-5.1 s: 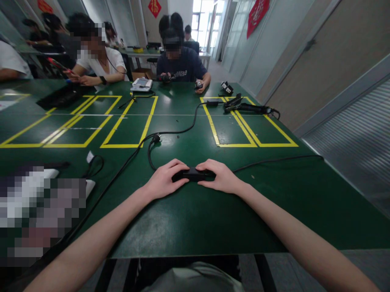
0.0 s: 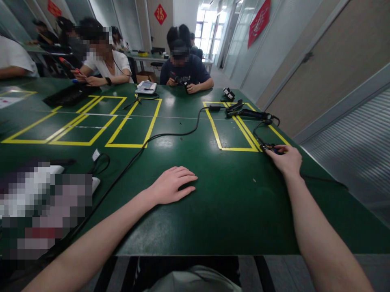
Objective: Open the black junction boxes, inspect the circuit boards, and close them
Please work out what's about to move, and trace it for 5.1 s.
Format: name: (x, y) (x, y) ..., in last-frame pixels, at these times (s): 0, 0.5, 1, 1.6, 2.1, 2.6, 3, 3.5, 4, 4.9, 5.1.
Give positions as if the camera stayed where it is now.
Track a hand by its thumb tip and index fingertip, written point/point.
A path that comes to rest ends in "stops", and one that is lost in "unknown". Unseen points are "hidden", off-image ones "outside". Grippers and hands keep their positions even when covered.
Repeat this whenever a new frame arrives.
black junction box with circuit board and power cord: hidden (270, 151) (280, 149) (231, 156) (195, 186) (194, 183) (194, 184) (196, 180) (196, 179) (197, 185) (196, 181)
left hand: (195, 189)/(198, 181) (195, 188)/(198, 183) (194, 188)/(197, 184) (193, 186)/(198, 180) (194, 192)/(198, 177) (197, 194)/(197, 176) (197, 195)/(196, 178) (195, 184)/(196, 177) (184, 179)/(185, 178) (182, 185)/(183, 185) (182, 181)/(182, 181)

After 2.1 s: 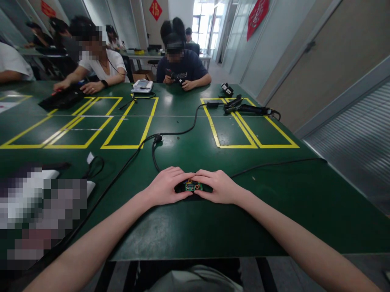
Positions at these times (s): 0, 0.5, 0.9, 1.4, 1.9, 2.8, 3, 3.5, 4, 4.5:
black junction box with circuit board and power cord: (193, 187) (192, 183) (191, 184) (193, 180) (194, 179) (195, 185) (194, 181) stops
left hand: (191, 192)/(196, 176) (195, 195)/(194, 176) (195, 195)/(194, 178) (192, 185)/(194, 177) (181, 179)/(182, 178) (180, 185)/(180, 185) (180, 181)/(180, 181) (180, 179)/(180, 182) (182, 177)/(180, 182) (182, 176)/(179, 181)
right hand: (196, 191)/(190, 184) (195, 185)/(188, 178) (194, 188)/(188, 178) (197, 183)/(192, 176) (209, 180)/(210, 180) (205, 182)/(208, 187) (205, 177)/(206, 182) stops

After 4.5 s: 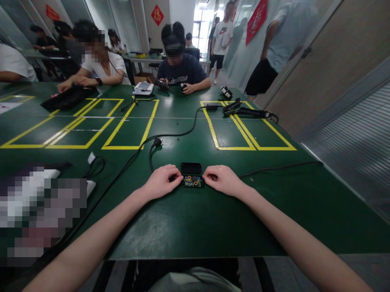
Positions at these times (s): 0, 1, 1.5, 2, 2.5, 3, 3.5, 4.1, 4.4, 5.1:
black junction box lid: (191, 168) (191, 170) (194, 170) (194, 170) (193, 171) (192, 176) (193, 178) stops
left hand: (182, 177)/(178, 182) (187, 189)/(187, 176) (187, 189)/(189, 175) (187, 188)/(188, 176) (187, 189)/(187, 179) (186, 188)/(179, 180) (189, 187)/(189, 178) (191, 186)/(189, 179) (191, 185)/(193, 176) (194, 186)/(197, 171)
right hand: (204, 178)/(207, 183) (201, 173)/(199, 172) (201, 171)/(195, 167) (201, 172)/(196, 167) (201, 175)/(197, 172) (200, 181)/(201, 178) (200, 193)/(200, 184) (198, 186)/(194, 180) stops

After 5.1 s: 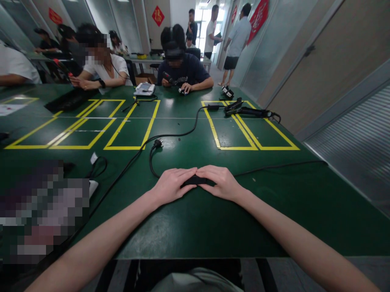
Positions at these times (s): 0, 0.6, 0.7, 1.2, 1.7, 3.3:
black junction box with circuit board and power cord: (196, 181) (196, 176) (196, 175) (195, 176) (196, 181) (285, 142)
black junction box lid: (196, 178) (196, 173) (196, 172) (195, 173) (196, 178) (283, 139)
left hand: (196, 186)/(199, 171) (196, 185)/(197, 163) (194, 180)/(193, 167) (192, 178)/(193, 173) (194, 176)/(192, 173) (191, 179)/(192, 178)
right hand: (199, 183)/(193, 179) (202, 177)/(200, 171) (202, 177)/(200, 171) (198, 179)/(196, 172) (197, 187)/(188, 173) (277, 144)/(289, 137)

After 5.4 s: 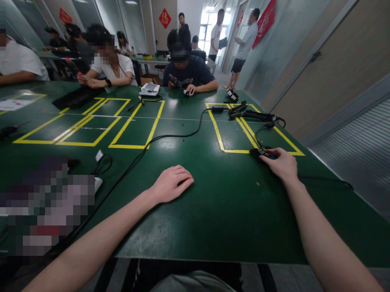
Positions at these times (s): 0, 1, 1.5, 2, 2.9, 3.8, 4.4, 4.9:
black junction box with circuit board and power cord: (266, 153) (202, 187) (201, 185) (200, 180) (200, 179) (199, 178) stops
black junction box lid: hidden (201, 176) (200, 171) (200, 168) (195, 166) (197, 166) (199, 162) (198, 162)
left hand: (194, 181)/(194, 183) (198, 195)/(202, 176) (198, 197)/(200, 177) (196, 189)/(197, 173) (192, 182)/(189, 175) (194, 180)/(191, 171) (186, 175)/(191, 169) (188, 178)/(193, 166)
right hand: (260, 156)/(265, 153) (204, 191)/(197, 185) (202, 191)/(198, 180) (200, 185)/(200, 175) (205, 185)/(202, 171) (206, 183)/(203, 168) (207, 179)/(204, 169) (207, 179)/(203, 169)

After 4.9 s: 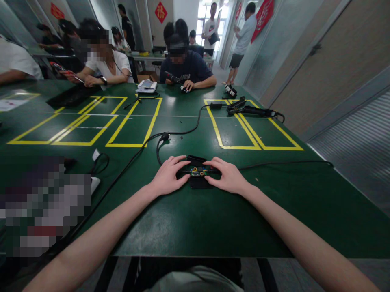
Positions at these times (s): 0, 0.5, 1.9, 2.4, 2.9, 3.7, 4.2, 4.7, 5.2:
black junction box with circuit board and power cord: (198, 172) (198, 171) (200, 180) stops
black junction box lid: (196, 160) (196, 160) (196, 161) (196, 161) (196, 161) (196, 161) (197, 164) (199, 166) (199, 169)
left hand: (187, 175)/(191, 164) (187, 179)/(192, 167) (185, 177)/(187, 178) (186, 176)/(187, 177) (186, 176)/(186, 178) (188, 171)/(189, 160) (189, 173)/(192, 169) (188, 173)/(194, 164) (188, 172)/(195, 163)
right hand: (206, 176)/(202, 166) (205, 174)/(202, 162) (213, 175)/(210, 177) (212, 175)/(211, 175) (210, 172)/(217, 179) (208, 168)/(209, 168) (207, 167)/(204, 161) (207, 168)/(207, 162) (211, 174)/(201, 165)

